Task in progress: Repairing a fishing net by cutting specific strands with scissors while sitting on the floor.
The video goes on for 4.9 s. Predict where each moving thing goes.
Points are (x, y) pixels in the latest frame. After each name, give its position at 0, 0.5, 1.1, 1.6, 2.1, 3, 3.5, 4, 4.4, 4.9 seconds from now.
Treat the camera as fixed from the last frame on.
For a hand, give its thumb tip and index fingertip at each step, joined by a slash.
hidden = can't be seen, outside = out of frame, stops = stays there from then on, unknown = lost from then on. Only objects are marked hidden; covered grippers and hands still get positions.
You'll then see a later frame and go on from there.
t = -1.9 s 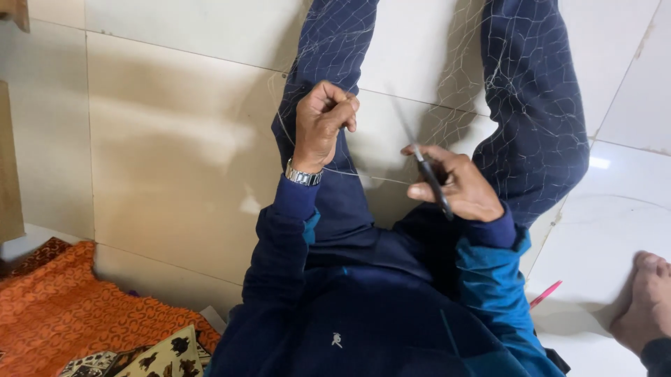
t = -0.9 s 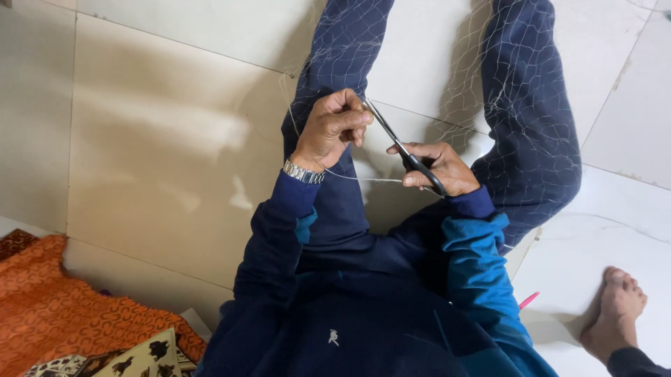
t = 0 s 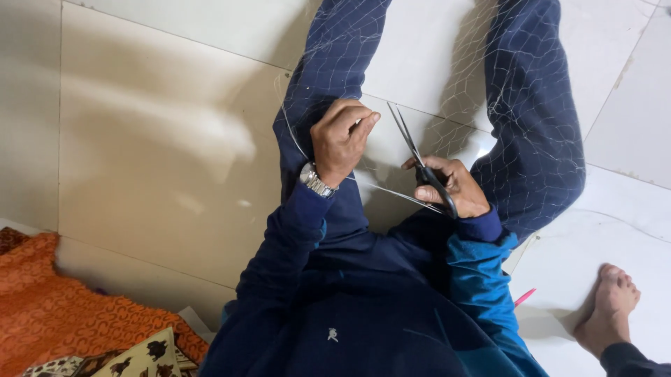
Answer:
black-handled scissors: (417, 158) (409, 154) (408, 155) (405, 157) (398, 148) (426, 67) (439, 87) (423, 85) (419, 88) (434, 98)
white fishing net: (449, 92) (455, 99) (462, 101) (456, 103) (457, 106) (467, 99) (464, 94) (468, 100) (468, 101) (460, 98)
left hand: (376, 110)/(373, 114) (375, 112)/(373, 119) (381, 115)/(377, 121) (380, 118)/(375, 125) (382, 122)/(377, 130) (366, 147)/(364, 132) (347, 107)/(370, 88) (336, 112)/(320, 94) (298, 129)/(287, 117) (352, 120)/(365, 117)
right hand: (414, 194)/(407, 170) (407, 185)/(402, 163) (406, 189)/(402, 162) (402, 189)/(397, 162) (397, 180)/(395, 153) (377, 106)/(398, 76) (379, 117)/(404, 89) (371, 115)/(396, 93) (370, 115)/(393, 97) (377, 122)/(402, 104)

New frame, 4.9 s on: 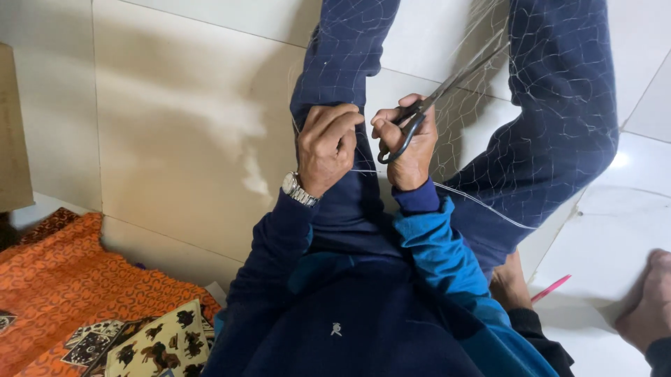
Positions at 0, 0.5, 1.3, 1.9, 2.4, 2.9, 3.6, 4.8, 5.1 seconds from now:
black-handled scissors: (437, 94) (436, 97) (509, 161) (413, 169) (407, 168) (392, 153) (388, 155) (387, 88) (394, 90)
white fishing net: (463, 94) (463, 95) (461, 88) (464, 88) (455, 86) (454, 83) (452, 83) stops
left hand: (349, 119)/(362, 117) (365, 121)/(370, 117) (358, 125)/(366, 116) (359, 128)/(365, 125) (359, 130)/(366, 127) (361, 133)/(367, 132) (359, 137)/(367, 136) (359, 146)/(359, 141) (333, 143)/(343, 136)
right hand: (377, 120)/(404, 101) (377, 120)/(403, 103) (493, 210)/(482, 156) (424, 196)/(402, 188) (418, 196)/(395, 182) (403, 181)/(382, 168) (395, 185)/(382, 170) (364, 135)/(374, 98) (355, 136)/(369, 112)

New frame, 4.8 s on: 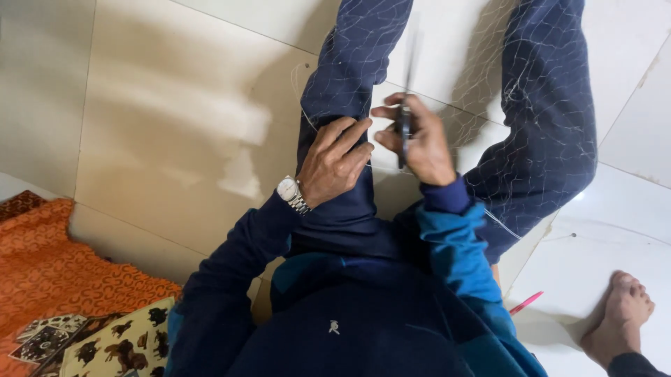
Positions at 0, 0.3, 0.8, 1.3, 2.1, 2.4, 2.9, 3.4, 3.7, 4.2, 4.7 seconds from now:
black-handled scissors: (406, 94) (410, 97) (414, 111) (406, 115) (432, 134) (426, 130) (569, 172) (412, 183) (400, 175) (399, 170) (489, 180)
white fishing net: (461, 94) (464, 97) (453, 101) (457, 105) (471, 112) (473, 111) (459, 108) (454, 106) (452, 104) (455, 103) (467, 107)
left hand: (371, 147)/(371, 142) (348, 141)/(359, 135) (330, 130)/(309, 124) (304, 131)/(303, 132) (347, 128)/(349, 130) (350, 128)/(350, 134) (353, 130)/(354, 134) (356, 136)/(360, 142) (358, 138)/(361, 145) (356, 139)/(360, 145) (341, 126)/(359, 123)
right hand: (377, 137)/(391, 102) (367, 137)/(383, 115) (373, 145)/(389, 126) (359, 142)/(379, 127) (380, 162)/(400, 142) (374, 160)/(394, 140) (498, 202)/(510, 165) (402, 219)/(420, 202) (391, 207)/(409, 197) (388, 199)/(408, 195) (452, 215)/(465, 175)

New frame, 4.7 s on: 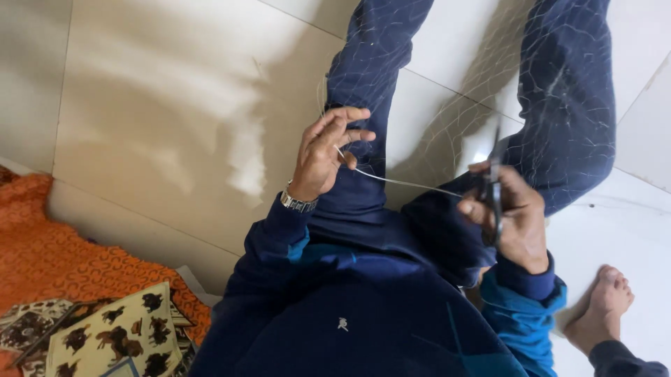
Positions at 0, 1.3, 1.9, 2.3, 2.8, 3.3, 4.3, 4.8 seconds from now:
black-handled scissors: (495, 173) (470, 154) (584, 115) (409, 104) (441, 101) (438, 94) (446, 113) (451, 115)
white fishing net: (474, 96) (462, 95) (454, 88) (469, 91) (464, 97) (476, 105) stops
left hand: (341, 117)/(359, 113) (329, 117)/(347, 104) (331, 125)/(344, 114) (344, 131)/(352, 114) (356, 133)/(361, 111) (368, 141)/(365, 108) (350, 126)/(345, 98) (353, 129)/(351, 94)
right hand: (456, 208)/(469, 167) (415, 167)/(447, 146) (522, 111)/(566, 96) (369, 141)/(390, 116) (397, 143)/(412, 117) (392, 137)/(408, 111) (391, 142)/(414, 122) (397, 148)/(418, 128)

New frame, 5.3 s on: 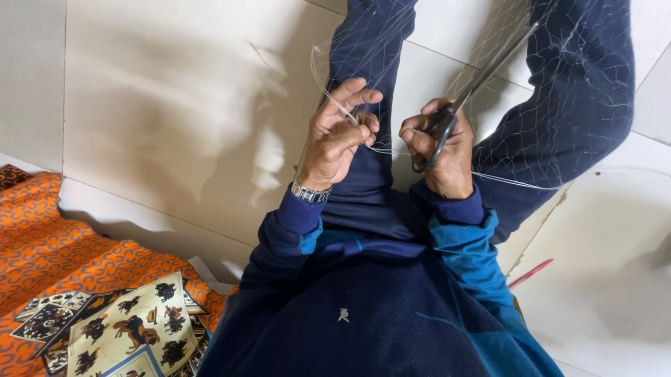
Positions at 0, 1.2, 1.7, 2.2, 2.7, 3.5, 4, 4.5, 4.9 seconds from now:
black-handled scissors: (464, 96) (395, 182) (392, 177) (389, 178) (395, 216) (380, 187) stops
white fishing net: (480, 73) (461, 77) (464, 80) (460, 89) (460, 96) (457, 97) (456, 98) (453, 99) (449, 100)
left hand: (368, 130)/(359, 80) (365, 142)/(361, 94) (361, 148)/(357, 95) (360, 151)/(358, 101) (358, 146)/(348, 101) (359, 149)/(350, 111) (359, 152)/(350, 117) (359, 146)/(349, 111) (354, 148)/(343, 114)
right hand: (406, 134)/(429, 110) (381, 216)/(397, 181) (381, 209)/(397, 181) (379, 207)/(393, 187) (425, 234)/(374, 244) (412, 201)/(363, 219) (407, 200)/(362, 216) (401, 207)/(357, 219) (397, 211)/(357, 221)

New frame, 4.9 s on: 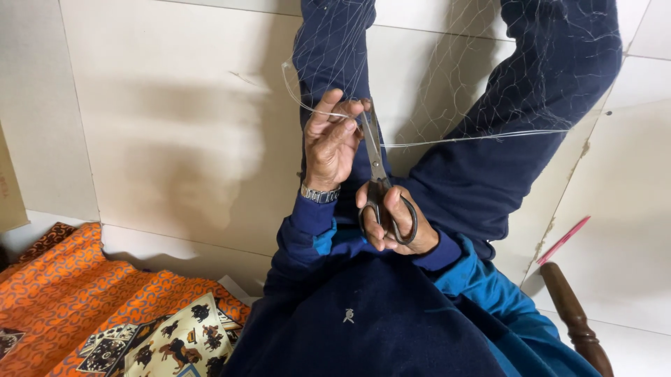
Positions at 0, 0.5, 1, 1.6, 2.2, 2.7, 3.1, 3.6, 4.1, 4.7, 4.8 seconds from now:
black-handled scissors: (376, 165) (373, 167) (465, 155) (475, 136) (476, 133) (474, 125) (488, 119) (467, 177) (404, 124) (419, 129) (413, 148)
white fishing net: (449, 61) (450, 64) (466, 54) (491, 38) (486, 35) (488, 31) (494, 30) (483, 18) (473, 18) stops
left hand: (350, 126)/(334, 91) (344, 121)/(328, 89) (331, 115)/(323, 83) (346, 99)/(334, 99) (366, 111)/(397, 103) (363, 105)/(371, 110) (365, 89)/(368, 92) (357, 74)/(360, 79) (366, 83)/(369, 87) (361, 82)/(364, 87) (358, 78)/(359, 84)
right hand: (397, 189)/(358, 202) (388, 192)/(356, 203) (419, 172)/(434, 153) (409, 154)/(434, 130) (409, 155)/(430, 132) (418, 144)/(437, 122) (431, 130)/(451, 112) (445, 209)/(438, 164) (388, 163)/(417, 145) (405, 165)/(407, 148) (414, 177)/(395, 165)

